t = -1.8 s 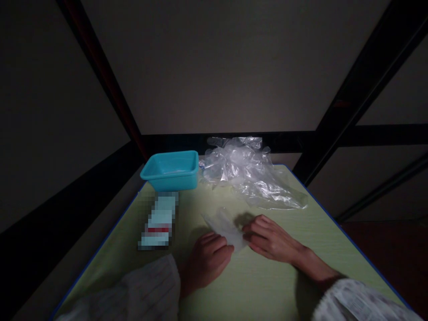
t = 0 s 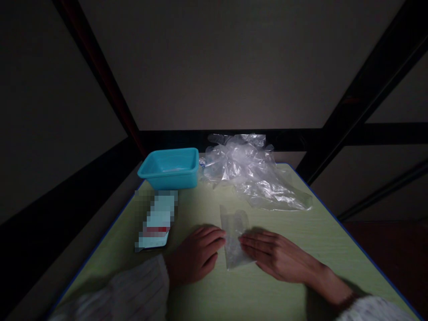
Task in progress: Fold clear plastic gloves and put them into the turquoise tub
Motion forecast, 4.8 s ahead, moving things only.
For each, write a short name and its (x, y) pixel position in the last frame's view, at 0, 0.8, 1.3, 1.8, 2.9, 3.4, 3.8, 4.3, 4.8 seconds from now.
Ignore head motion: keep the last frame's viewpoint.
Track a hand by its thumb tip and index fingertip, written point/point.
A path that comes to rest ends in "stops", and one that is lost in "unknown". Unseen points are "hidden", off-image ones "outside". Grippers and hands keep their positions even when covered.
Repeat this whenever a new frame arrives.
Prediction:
folded clear plastic glove: (236, 237) (237, 237) (236, 234) (238, 229) (238, 225) (239, 226) (239, 225) stops
left hand: (215, 254)/(230, 246) (210, 249)/(227, 235) (211, 246)/(227, 228) (222, 238)/(229, 227) (219, 235)/(224, 216) (224, 248)/(237, 230) (225, 252)/(234, 227) (227, 254)/(234, 227) (226, 264)/(237, 233)
right hand: (251, 256)/(238, 247) (250, 259)/(239, 250) (249, 250)/(241, 249) (247, 227)/(255, 239) (246, 226)/(252, 217) (245, 226)/(251, 216) (251, 221)/(252, 211) (243, 256)/(232, 222) (247, 262)/(236, 224)

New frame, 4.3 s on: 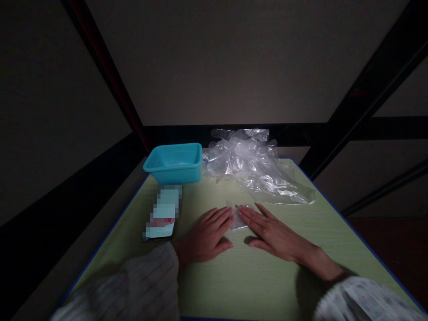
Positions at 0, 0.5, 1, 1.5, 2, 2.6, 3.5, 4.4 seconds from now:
left hand: (231, 245)/(238, 219) (230, 254)/(240, 225) (230, 257)/(241, 229) (231, 266)/(240, 228) (230, 268)/(240, 228) unknown
right hand: (246, 247)/(235, 215) (250, 252)/(239, 216) (252, 251)/(240, 217) (243, 256)/(231, 214) (237, 252)/(228, 216) stops

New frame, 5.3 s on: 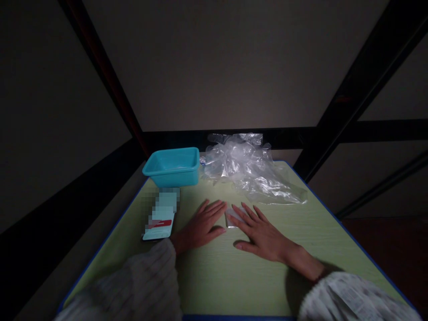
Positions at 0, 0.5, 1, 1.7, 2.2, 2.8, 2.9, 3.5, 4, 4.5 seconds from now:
folded clear plastic glove: (236, 218) (236, 218) (236, 219) (237, 218) (235, 217) (237, 221) (235, 218) (233, 220) (237, 238) (230, 216)
left hand: (225, 229)/(230, 208) (223, 227)/(229, 207) (223, 228)/(230, 212) (224, 230)/(232, 225) (229, 230)/(234, 225) (230, 214)/(228, 224) (228, 213)/(228, 220) (229, 225)/(230, 220) (228, 240)/(235, 237) (220, 224)/(226, 214)

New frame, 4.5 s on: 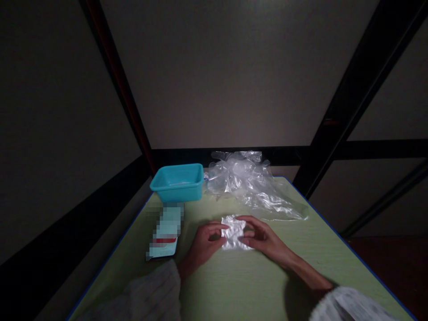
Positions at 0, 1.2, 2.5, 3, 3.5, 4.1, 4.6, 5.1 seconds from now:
left hand: (225, 241)/(231, 231) (225, 237)/(230, 227) (226, 240)/(229, 223) (228, 241)/(226, 215) (228, 239)/(224, 213) (186, 196)/(185, 189) (185, 194)/(183, 189) (187, 191)/(183, 190)

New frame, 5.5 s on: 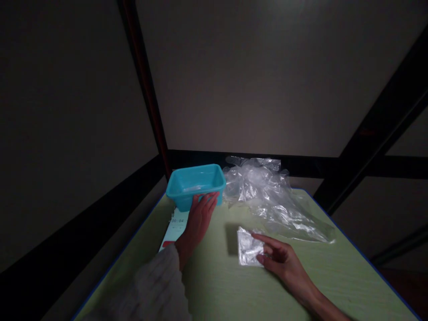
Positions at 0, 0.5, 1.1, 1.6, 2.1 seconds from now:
folded clear plastic glove: (251, 248) (277, 234) (302, 219) (277, 219) (260, 232)
turquoise plastic tub: (197, 186) (210, 197) (241, 223) hidden hidden
left hand: (203, 200)/(203, 196) (215, 221)/(215, 213) (243, 283)/(247, 258) unknown
right hand: (254, 258)/(248, 236) (284, 242)/(277, 222) (309, 229)/(303, 209) (285, 225)/(279, 204) (269, 233)/(251, 220)

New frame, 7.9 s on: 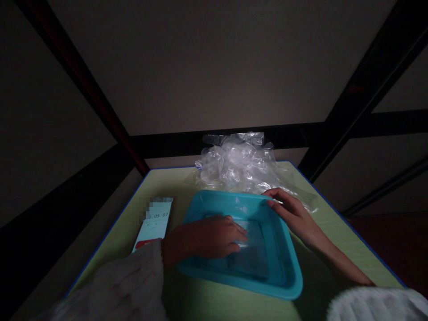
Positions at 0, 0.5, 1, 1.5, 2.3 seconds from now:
folded clear plastic glove: (247, 235) (249, 236) (247, 239) (246, 236) (181, 165)
turquoise plastic tub: (239, 243) (240, 244) (240, 245) (235, 241) (167, 166)
left hand: (239, 250)/(248, 247) (237, 249)/(250, 235) (186, 219)/(182, 215) (187, 227)/(189, 225) (135, 176)/(138, 180)
right hand: (266, 200)/(263, 200) (266, 199)/(263, 199) (267, 200)/(265, 199) (269, 199)/(269, 208) (261, 207)/(257, 209)

